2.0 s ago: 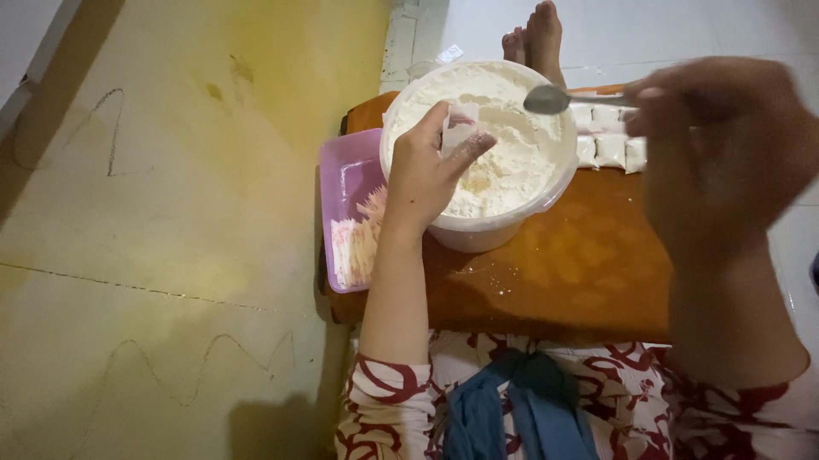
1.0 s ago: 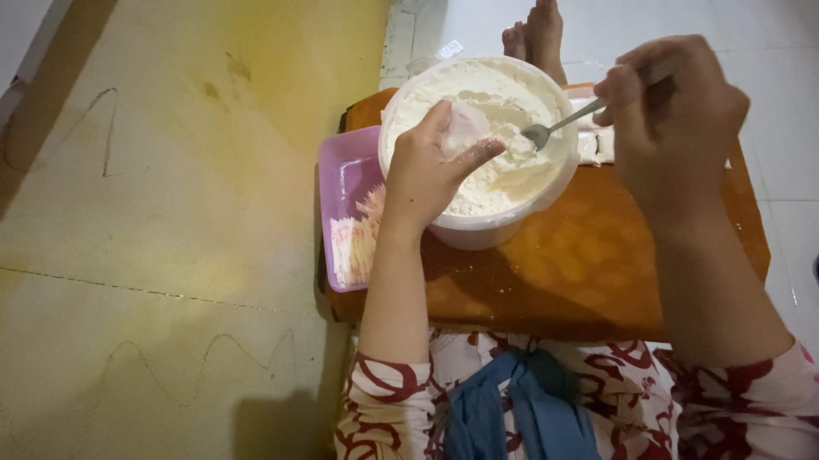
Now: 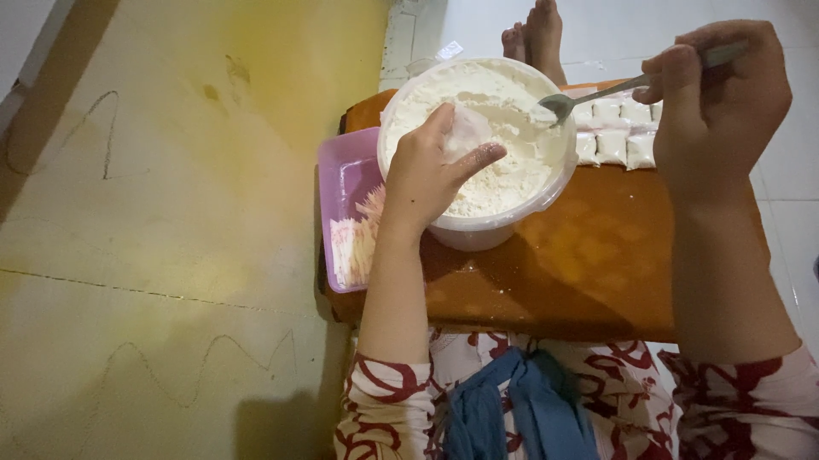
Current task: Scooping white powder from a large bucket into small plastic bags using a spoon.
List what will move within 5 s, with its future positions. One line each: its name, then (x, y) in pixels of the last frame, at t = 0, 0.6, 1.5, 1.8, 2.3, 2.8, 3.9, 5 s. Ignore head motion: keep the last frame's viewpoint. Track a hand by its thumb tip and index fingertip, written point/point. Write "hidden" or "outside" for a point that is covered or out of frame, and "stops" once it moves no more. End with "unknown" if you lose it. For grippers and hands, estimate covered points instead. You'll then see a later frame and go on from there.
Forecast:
metal spoon: (632, 83) (642, 70) (615, 92) (623, 119) (589, 130) (620, 109) (527, 130) (531, 88)
small clear plastic zip bag: (467, 130) (473, 137) (459, 127) (462, 127) (466, 128) (466, 130) (458, 128) (441, 104)
left hand: (506, 150)/(456, 113) (510, 159)/(467, 141) (500, 136)/(468, 125) (498, 138)/(461, 136) (507, 143)/(464, 122) (503, 145)/(453, 107) (505, 139)/(460, 137) (479, 109)/(431, 88)
right hand: (676, 40)/(694, 44) (716, 17)/(732, 20) (714, 103)/(727, 90) (658, 69)/(684, 67) (606, 81)/(622, 83) (667, 42)/(680, 50) (562, 135)/(578, 144) (568, 56)/(562, 55)

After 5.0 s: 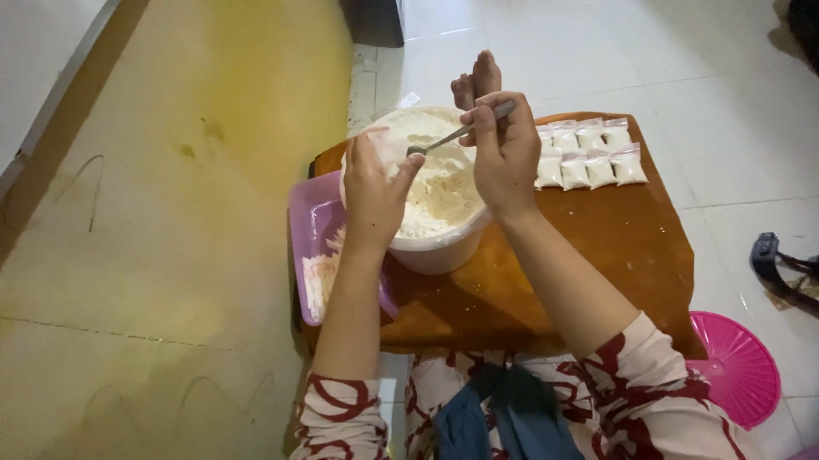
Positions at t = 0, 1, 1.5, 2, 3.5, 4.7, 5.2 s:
left hand: (420, 150)/(380, 135) (414, 149)/(391, 139) (415, 153)/(389, 153) (423, 153)/(394, 155) (418, 159)/(390, 164) (422, 156)/(397, 161) (420, 157)/(398, 161)

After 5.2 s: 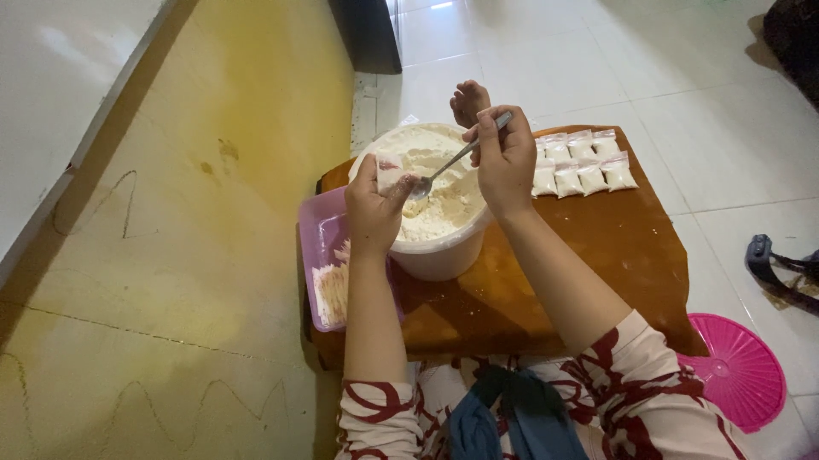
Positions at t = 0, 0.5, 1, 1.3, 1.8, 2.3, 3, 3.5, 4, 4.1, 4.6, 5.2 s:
metal spoon: (461, 155) (461, 155) (462, 155) (462, 155) (461, 154) (462, 155) (462, 154) (469, 149) (497, 149) (494, 150) (475, 152) (484, 151)
right hand: (490, 116)/(481, 118) (489, 116)/(481, 117) (491, 116)/(483, 117) (490, 117)/(481, 119) (490, 115)/(481, 118) (490, 117)/(482, 119) (490, 115)/(480, 118) (505, 113)/(500, 112) (529, 119)/(526, 117) (518, 125)/(515, 123) (487, 125)/(490, 126) (503, 109)/(505, 114)

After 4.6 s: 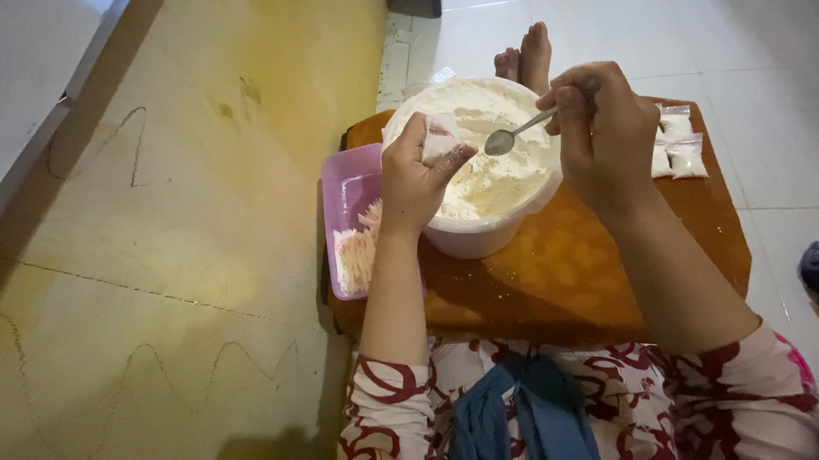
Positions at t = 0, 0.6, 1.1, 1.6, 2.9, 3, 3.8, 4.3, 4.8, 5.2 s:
metal spoon: (541, 116) (549, 117) (601, 71) (504, 133) (542, 126) (550, 121) (549, 100) (506, 137) (543, 118) (532, 124)
small clear plastic zip bag: (440, 138) (442, 136) (461, 141) (454, 145) (453, 138) (455, 139) (464, 149) (454, 145) (447, 138) (456, 140)
left hand: (476, 147)/(446, 142) (479, 146)/(449, 139) (494, 156)/(452, 160) (496, 158)/(458, 152) (490, 148)/(451, 150) (491, 149)/(453, 143) (503, 170)/(461, 158) (495, 164)/(467, 141) (480, 143)/(455, 130) (491, 151)/(458, 137)
right hand: (561, 85)/(566, 85) (583, 67)/(584, 73) (670, 12)/(670, 7) (538, 108)/(539, 111) (567, 84)/(567, 88) (582, 74)/(584, 80) (596, 49)/(597, 51) (535, 123)/(543, 126) (568, 79)/(577, 80) (548, 86)/(553, 87)

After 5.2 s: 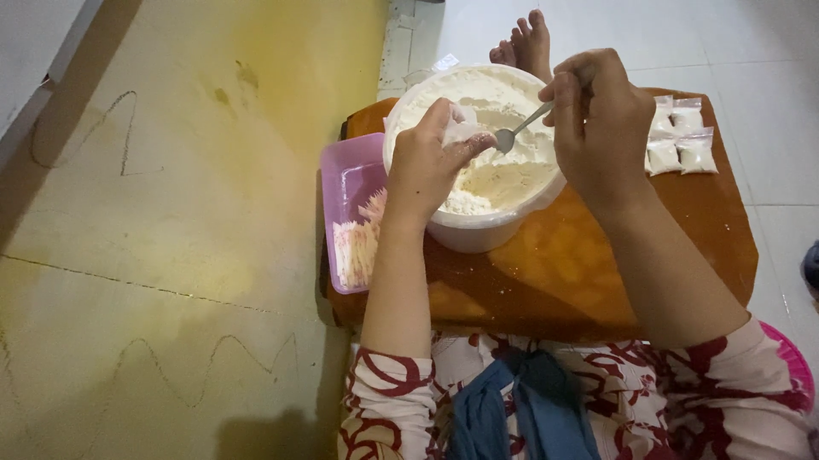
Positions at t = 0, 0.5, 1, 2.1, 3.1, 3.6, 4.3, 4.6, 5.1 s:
metal spoon: (541, 111) (577, 93) (608, 67) (560, 94) (533, 113) (566, 89) (520, 116) (531, 118) (563, 105)
left hand: (498, 140)/(464, 125) (504, 143)/(462, 127) (505, 156)/(461, 146) (494, 138)/(463, 128) (508, 146)/(464, 126) (507, 147)/(464, 128) (503, 150)/(465, 136) (496, 141)/(464, 129) (496, 139)/(456, 129)
right hand: (560, 71)/(565, 73) (622, 43)/(621, 45) (685, 9)/(679, 11) (635, 74)/(641, 75) (560, 71)/(558, 76) (619, 32)/(618, 38) (549, 83)/(554, 82) (573, 97)/(576, 101) (586, 61)/(596, 66)

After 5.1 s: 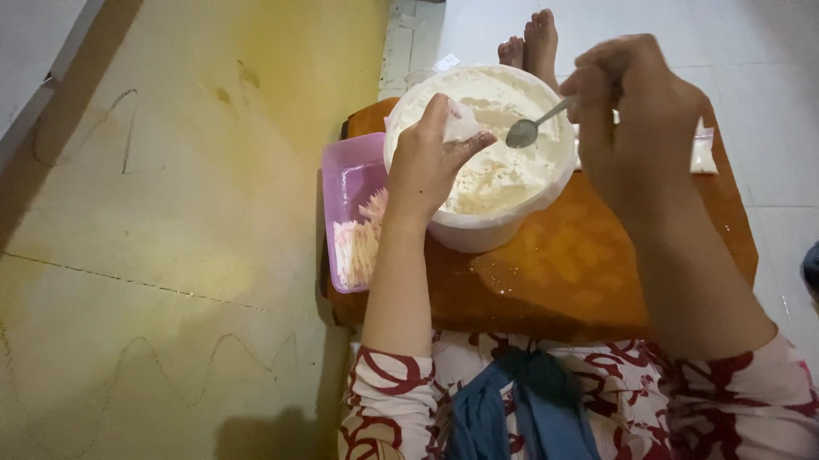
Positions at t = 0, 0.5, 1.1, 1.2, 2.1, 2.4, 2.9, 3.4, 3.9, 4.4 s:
metal spoon: (562, 106) (527, 114) (573, 88) (589, 77) (529, 103) (563, 65) (543, 107) (574, 93) stops
small clear plastic zip bag: (461, 124) (464, 125) (465, 126) (467, 128) (458, 129) (457, 124) (447, 113) (456, 106) (472, 114) (472, 131)
left hand: (496, 139)/(456, 129) (503, 143)/(458, 126) (504, 146)/(459, 126) (506, 145)/(461, 137) (497, 147)/(459, 129) (495, 140)/(450, 135) (499, 115)/(454, 114) (486, 124)/(449, 102) (501, 139)/(458, 109) (452, 110)/(460, 123)
right hand: (585, 62)/(595, 67) (538, 77)/(543, 82) (619, 35)/(620, 39) (649, 17)/(652, 20) (569, 78)/(571, 86) (589, 59)/(586, 60) (567, 85)/(558, 83) (476, 117)/(488, 105) (498, 97)/(501, 102) (485, 110)/(490, 111)

